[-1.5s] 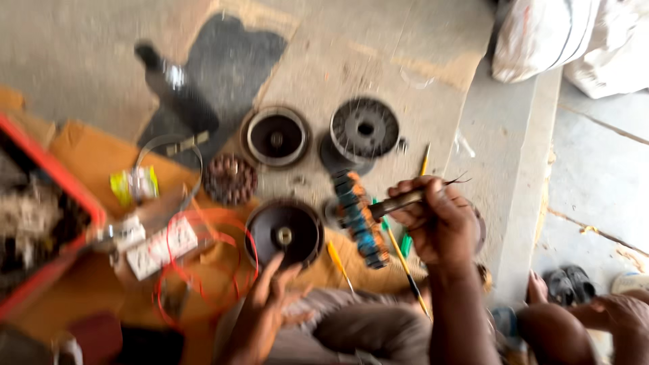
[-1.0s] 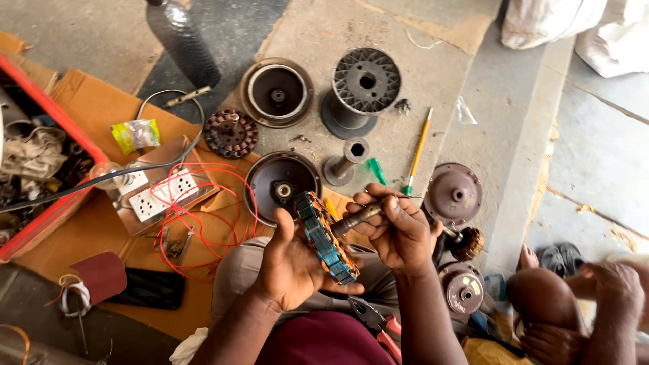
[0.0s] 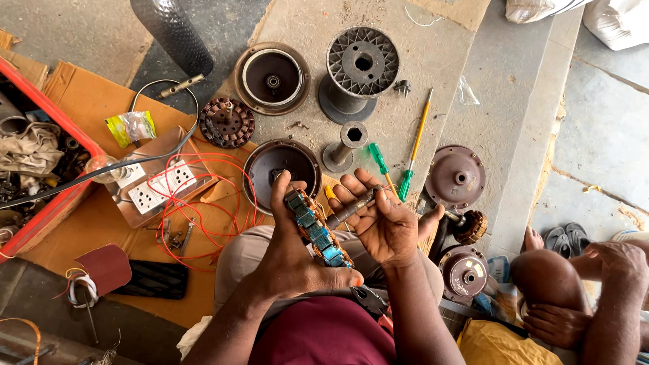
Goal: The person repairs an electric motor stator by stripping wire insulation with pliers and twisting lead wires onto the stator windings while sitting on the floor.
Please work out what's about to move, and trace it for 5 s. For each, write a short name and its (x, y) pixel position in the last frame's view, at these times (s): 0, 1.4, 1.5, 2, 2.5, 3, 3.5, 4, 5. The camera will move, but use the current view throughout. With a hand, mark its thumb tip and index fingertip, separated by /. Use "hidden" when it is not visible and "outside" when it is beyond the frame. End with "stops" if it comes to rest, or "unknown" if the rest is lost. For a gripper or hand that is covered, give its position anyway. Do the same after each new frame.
blue and copper motor stator with shaft: (317, 229) (327, 134) (326, 134) (325, 136) (323, 134) (323, 130) (323, 135) stops
red-handled pliers: (380, 311) (399, 249) (397, 204) (362, 138) (358, 146) (383, 117) (366, 139) (360, 145) (382, 123)
left hand: (351, 281)/(285, 176) (334, 117)/(327, 119) (333, 116)/(329, 120) (329, 111)/(329, 121) (329, 116)/(327, 121) (332, 129)/(327, 116) (337, 152)/(328, 120) (340, 165)/(314, 102) (344, 184)/(307, 101)
right hand: (383, 191)/(358, 172) (417, 327)/(415, 269) (403, 295)/(413, 232) (362, 214)/(394, 166) (362, 221)/(382, 169) (370, 201)/(417, 158) (370, 220)/(394, 168) (367, 227)/(381, 173) (379, 219)/(405, 162)

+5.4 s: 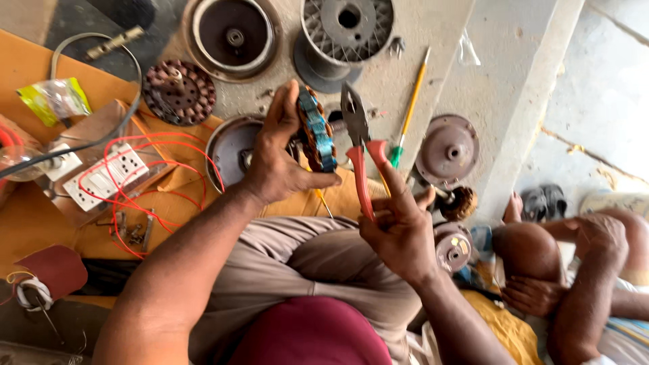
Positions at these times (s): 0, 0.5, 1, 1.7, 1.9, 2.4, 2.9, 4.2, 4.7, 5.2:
blue and copper motor stator with shaft: (317, 132) (317, 135) (309, 129) (306, 123) stops
red-handled pliers: (365, 150) (370, 151) (377, 143) (369, 139) (417, 139) (368, 134) (362, 137) (352, 141) (357, 142) (346, 146)
left hand: (334, 183)/(287, 82) (336, 184)/(296, 89) (328, 143)/(311, 108) (316, 108)/(310, 97) (318, 100)/(312, 98) (320, 116)/(307, 95) (320, 125)/(306, 94) (315, 102)/(307, 93) (310, 124)/(305, 95) (319, 153)/(312, 92)
right hand: (369, 224)/(387, 163) (374, 202)/(410, 157) (372, 220)/(402, 157) (367, 218)/(397, 156) (372, 209)/(443, 172) (367, 216)/(393, 155) (359, 215)/(386, 153) (353, 214)/(375, 157) (360, 210)/(393, 148) (352, 217)/(370, 159)

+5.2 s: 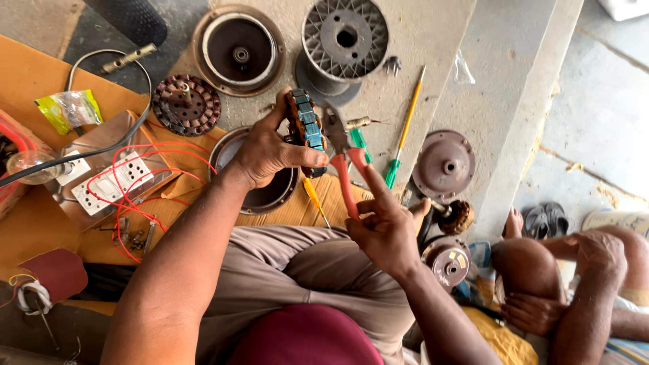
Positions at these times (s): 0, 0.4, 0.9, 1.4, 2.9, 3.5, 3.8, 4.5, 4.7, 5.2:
red-handled pliers: (347, 157) (371, 150) (361, 155) (348, 162) (363, 149) (351, 157) (367, 147) (375, 154) (369, 156) (413, 138)
left hand: (320, 160)/(315, 106) (312, 142)/(300, 94) (314, 127)/(314, 115) (313, 123)/(312, 113) (315, 135)/(304, 107) (321, 159)/(312, 114) (323, 170)/(305, 96) (305, 111)/(282, 86) (310, 136)/(303, 97) (311, 134)/(304, 96)
right hand: (352, 225)/(369, 170) (364, 223)/(396, 165) (362, 226)/(390, 169) (349, 230)/(369, 175) (356, 220)/(386, 162) (356, 223)/(379, 167) (365, 225)/(392, 163) (366, 225)/(402, 169) (361, 227)/(395, 168) (367, 217)/(421, 166)

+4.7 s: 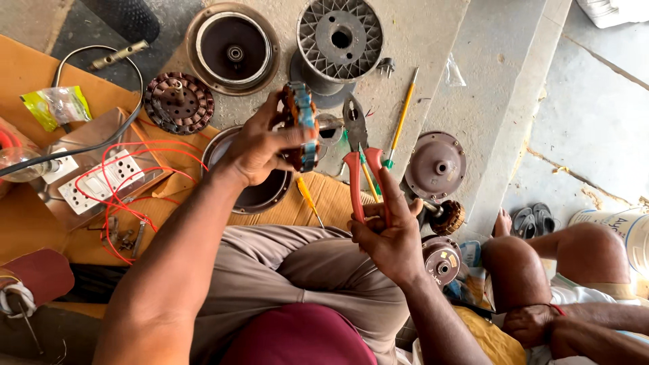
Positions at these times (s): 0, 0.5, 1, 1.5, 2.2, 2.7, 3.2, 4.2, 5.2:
red-handled pliers: (362, 155) (406, 138) (372, 135) (355, 145) (375, 137) (349, 153) (362, 152) (357, 153) (416, 138)
left hand: (305, 134)/(298, 96) (306, 133)/(298, 95) (306, 135)/(296, 92) (306, 136)/(294, 94) (309, 138)/(294, 89) (313, 153)/(304, 94) (314, 159)/(305, 91) (304, 121)/(304, 108) (307, 124)/(305, 107)
right hand: (354, 226)/(388, 168) (360, 215)/(414, 166) (359, 217)/(392, 155) (351, 220)/(383, 160) (360, 214)/(393, 153) (353, 219)/(375, 159) (360, 201)/(401, 159) (353, 226)/(384, 165) (370, 211)/(435, 172)

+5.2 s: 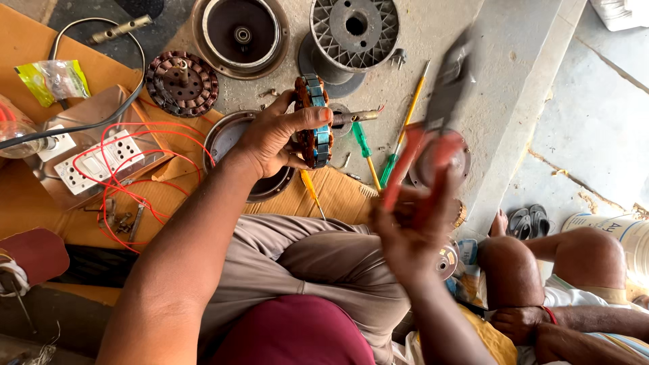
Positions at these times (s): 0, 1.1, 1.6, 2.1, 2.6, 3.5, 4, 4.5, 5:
red-handled pliers: (433, 136) (385, 135) (365, 143) (356, 152) (376, 143) (349, 143) (423, 134) (446, 113) (386, 129)
left hand: (322, 116)/(316, 98) (328, 147)/(318, 86) (323, 148)/(318, 93) (328, 149)/(323, 89) (318, 103)/(316, 91) (311, 82)/(323, 100) (320, 96)/(322, 98) (323, 116)/(317, 90) (326, 133)/(316, 90)
right hand: (381, 208)/(451, 172) (372, 218)/(407, 157) (355, 218)/(387, 157) (356, 222)/(380, 160) (363, 218)/(403, 159) (354, 204)/(391, 153) (383, 199)/(465, 166) (391, 208)/(457, 151) (367, 210)/(406, 146)

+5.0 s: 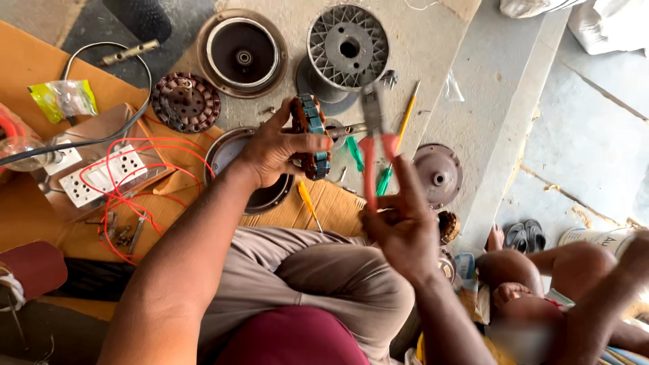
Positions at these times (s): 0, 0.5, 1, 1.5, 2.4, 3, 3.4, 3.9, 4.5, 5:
red-handled pliers: (378, 141) (352, 156) (422, 139) (409, 127) (355, 161) (368, 150) (415, 139) (362, 150) (355, 155) (379, 141)
left hand: (322, 144)/(313, 107) (326, 166)/(317, 98) (317, 130)/(312, 106) (315, 125)/(312, 106) (321, 139)/(315, 108) (308, 105)/(317, 125) (307, 99)/(317, 122) (313, 110)/(315, 106) (295, 94)/(313, 113) (302, 103)/(307, 122)
right hand: (362, 218)/(397, 156) (358, 223)/(378, 165) (375, 209)/(435, 162) (379, 212)/(428, 154) (358, 210)/(391, 165) (362, 219)/(395, 164) (371, 213)/(432, 169) (358, 223)/(388, 164) (354, 223)/(383, 165) (364, 220)/(397, 162)

